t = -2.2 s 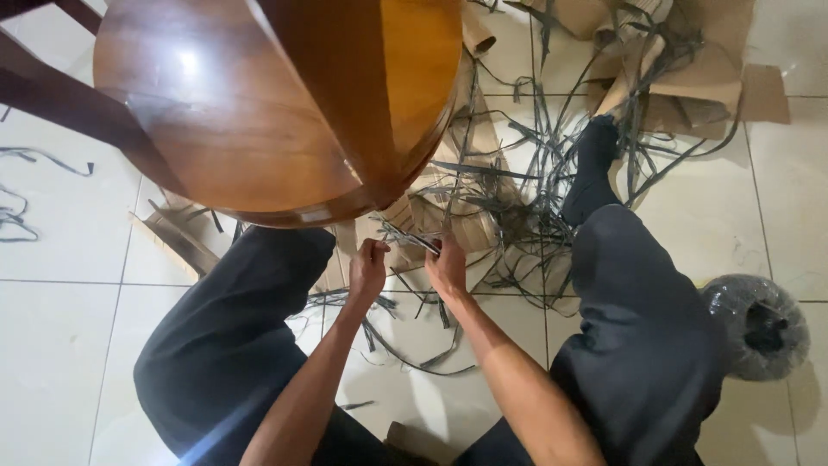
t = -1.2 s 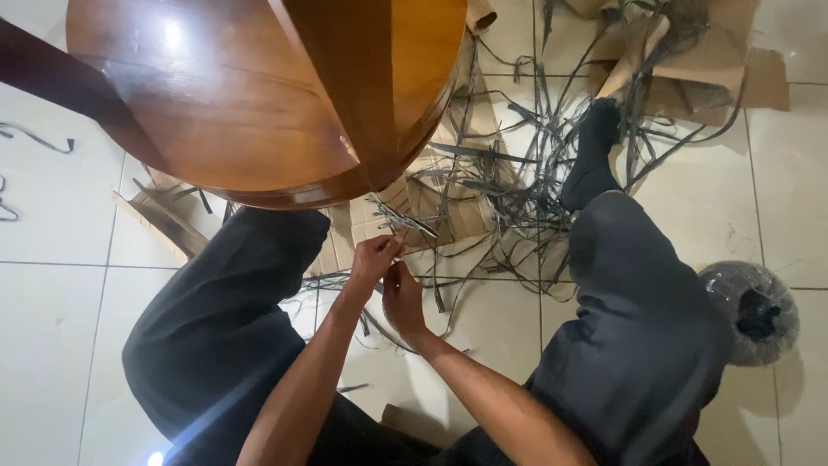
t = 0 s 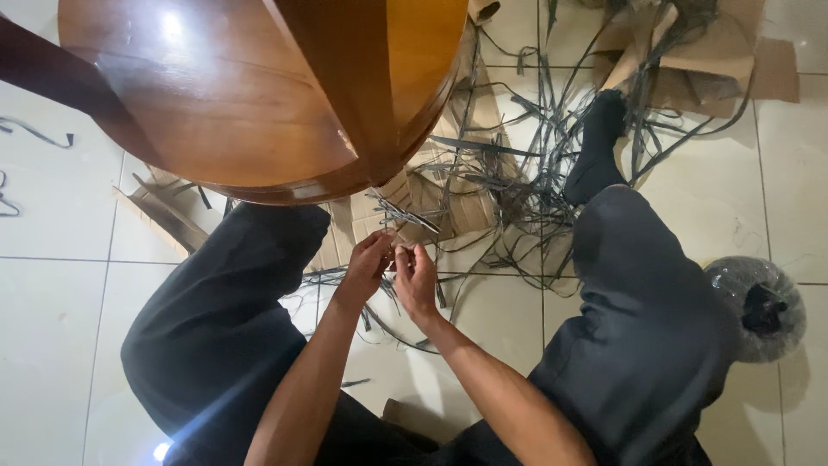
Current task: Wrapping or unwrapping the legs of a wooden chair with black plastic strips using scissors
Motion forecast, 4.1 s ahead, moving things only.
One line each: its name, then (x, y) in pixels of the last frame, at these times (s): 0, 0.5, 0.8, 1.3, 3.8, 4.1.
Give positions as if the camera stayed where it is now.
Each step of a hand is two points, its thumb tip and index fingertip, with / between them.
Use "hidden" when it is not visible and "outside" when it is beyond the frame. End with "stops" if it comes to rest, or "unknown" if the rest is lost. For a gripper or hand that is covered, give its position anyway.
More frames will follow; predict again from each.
black plastic strip: (395, 255) (393, 257) (389, 263) (399, 248) (393, 239) (388, 233)
left hand: (392, 233)/(393, 232) (390, 235)/(394, 232) (387, 232)/(392, 241) (379, 226)/(378, 232) (359, 223)/(347, 227) (336, 212)/(335, 204)
right hand: (401, 249)/(399, 256) (400, 252)/(398, 256) (398, 263)/(395, 267) (448, 227)/(443, 235) (432, 237)/(431, 245) (430, 236)/(424, 240)

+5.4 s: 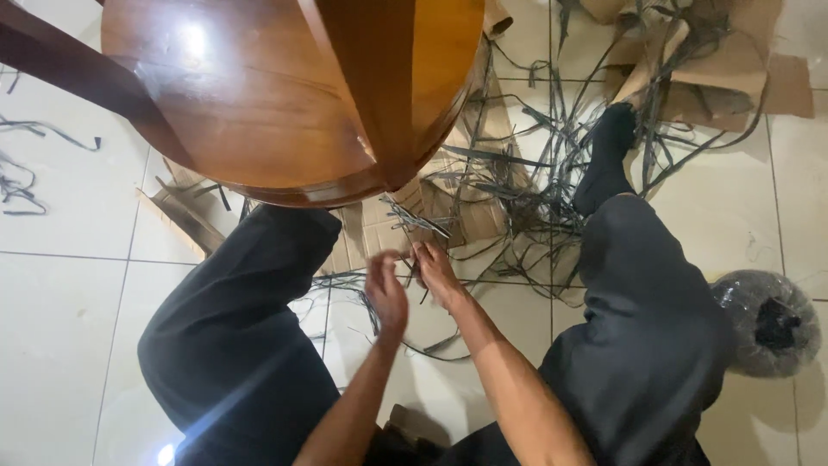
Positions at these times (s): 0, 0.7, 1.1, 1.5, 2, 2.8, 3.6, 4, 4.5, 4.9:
black plastic strip: (411, 267) (413, 261) (416, 254) (413, 257) (412, 257) (412, 250) (409, 246) (408, 249) (404, 244) (403, 239)
left hand: (395, 259)/(401, 256) (409, 235)/(418, 237) (412, 241)/(414, 241) (414, 251)/(416, 253) (407, 249)/(410, 250) (405, 237)/(410, 235) (408, 244)/(409, 235) (407, 242)/(409, 246) (385, 226)/(388, 229) (386, 232)/(388, 225)
right hand: (416, 246)/(411, 260) (416, 252)/(420, 258) (427, 248)/(427, 235) (409, 242)/(413, 240) (418, 238)/(416, 238) (418, 238)/(417, 237) (413, 239)/(413, 239) (414, 239)/(415, 236) (421, 235)/(419, 240) (427, 234)/(422, 234)

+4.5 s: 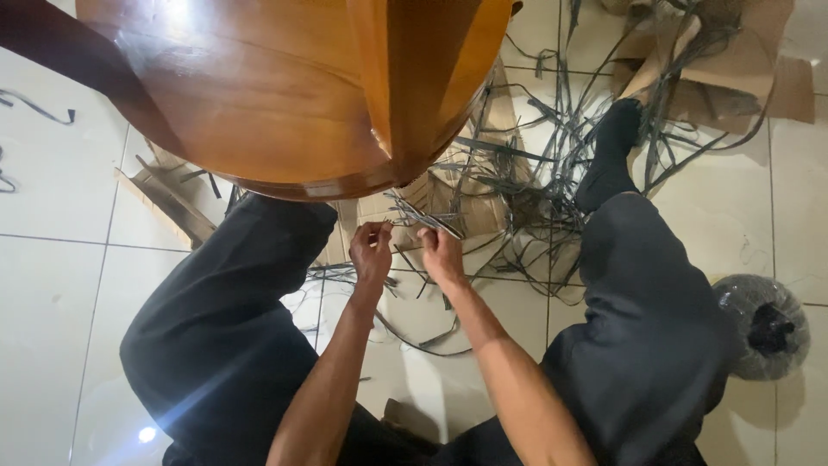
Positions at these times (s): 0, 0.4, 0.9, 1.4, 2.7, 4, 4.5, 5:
black plastic strip: (404, 242) (403, 237) (410, 237) (413, 247) (413, 246) (428, 268) hidden hidden
left hand: (385, 223)/(387, 226) (386, 230)/(388, 222) (403, 231)/(399, 232) (409, 233)/(409, 232) (407, 240)/(407, 236) (398, 250)/(391, 239) (213, 318)/(192, 292) (258, 271)/(260, 264)
right hand: (422, 234)/(419, 239) (428, 234)/(422, 233) (425, 232)/(421, 235) (419, 244)/(415, 249) (418, 233)/(413, 232) (473, 252)/(463, 256) (493, 246)/(493, 245) (521, 219)/(527, 211)

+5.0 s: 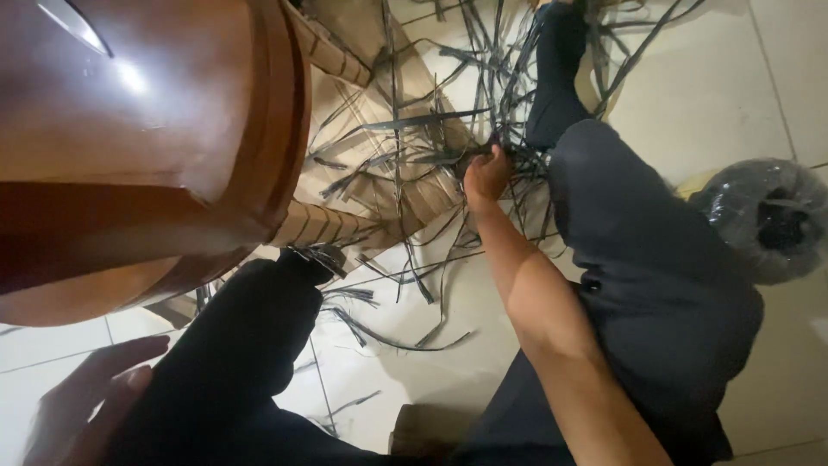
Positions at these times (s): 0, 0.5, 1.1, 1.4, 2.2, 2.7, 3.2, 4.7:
black plastic strip: (484, 155) (472, 158) (379, 122) (351, 173) (390, 229) (384, 262) (382, 268) (375, 266)
left hand: (141, 362)/(161, 343) (188, 384)/(172, 357) (294, 271)/(303, 262) (316, 201)/(317, 206) (353, 245)/(358, 249) (375, 256)/(381, 258) (378, 252)/(381, 255) (368, 277)/(375, 272)
right hand: (486, 157)/(492, 144) (468, 161)/(467, 151) (378, 120)/(383, 121) (333, 151)/(340, 154) (433, 203)/(431, 206) (389, 254)/(398, 257) (383, 268)/(382, 267) (379, 247)/(380, 245)

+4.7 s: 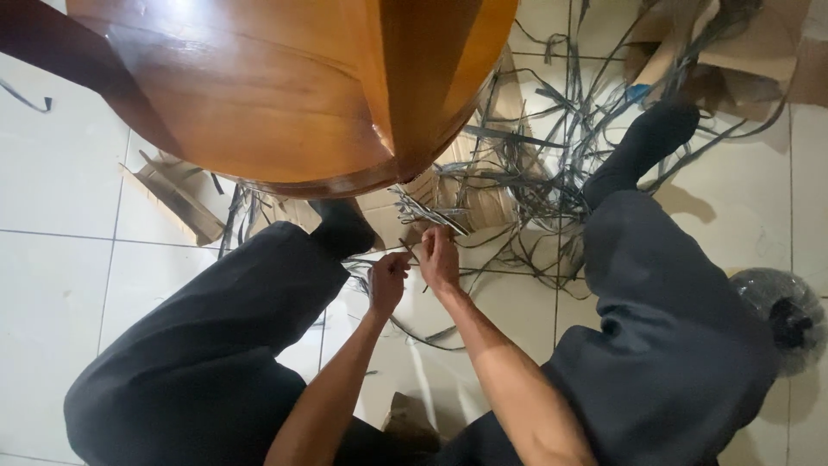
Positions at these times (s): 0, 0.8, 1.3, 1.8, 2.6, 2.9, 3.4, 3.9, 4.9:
left hand: (402, 262)/(409, 259) (411, 235)/(412, 235) (413, 237)/(412, 235) (415, 244)/(417, 246) (412, 252)/(419, 251) (408, 247)/(415, 253) (393, 232)/(404, 236) (412, 233)/(414, 234) (405, 236)/(403, 238)
right hand: (424, 237)/(423, 237) (426, 256)/(422, 255) (425, 255)/(423, 251) (417, 232)/(421, 238) (429, 237)/(429, 232) (425, 243)/(421, 232) (422, 235)/(420, 242) (419, 235)/(420, 245) (420, 242)/(418, 240)

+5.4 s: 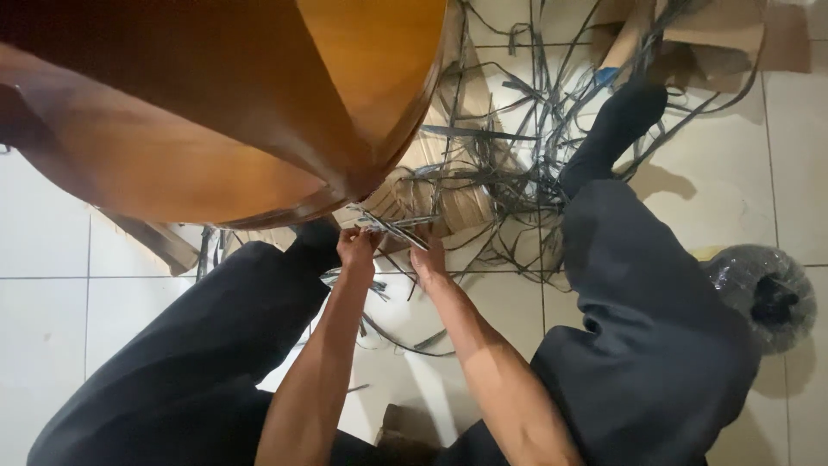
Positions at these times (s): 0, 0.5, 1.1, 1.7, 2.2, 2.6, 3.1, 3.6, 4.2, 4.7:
left hand: (362, 225)/(358, 227) (392, 233)/(386, 232) (391, 238)/(388, 237) (389, 239)/(386, 238) (388, 240)/(383, 238) (387, 238)/(383, 236) (387, 241)/(376, 239) (388, 241)/(383, 238) (384, 241)/(384, 240) (391, 243)/(386, 244)
right hand: (411, 238)/(409, 238) (412, 239)/(407, 241) (391, 250)/(396, 260) (395, 239)/(391, 247) (395, 240)/(390, 242) (398, 239)/(390, 246) (397, 239)/(394, 249) (396, 239)/(392, 244) (399, 240)/(389, 244) (403, 236)/(389, 243)

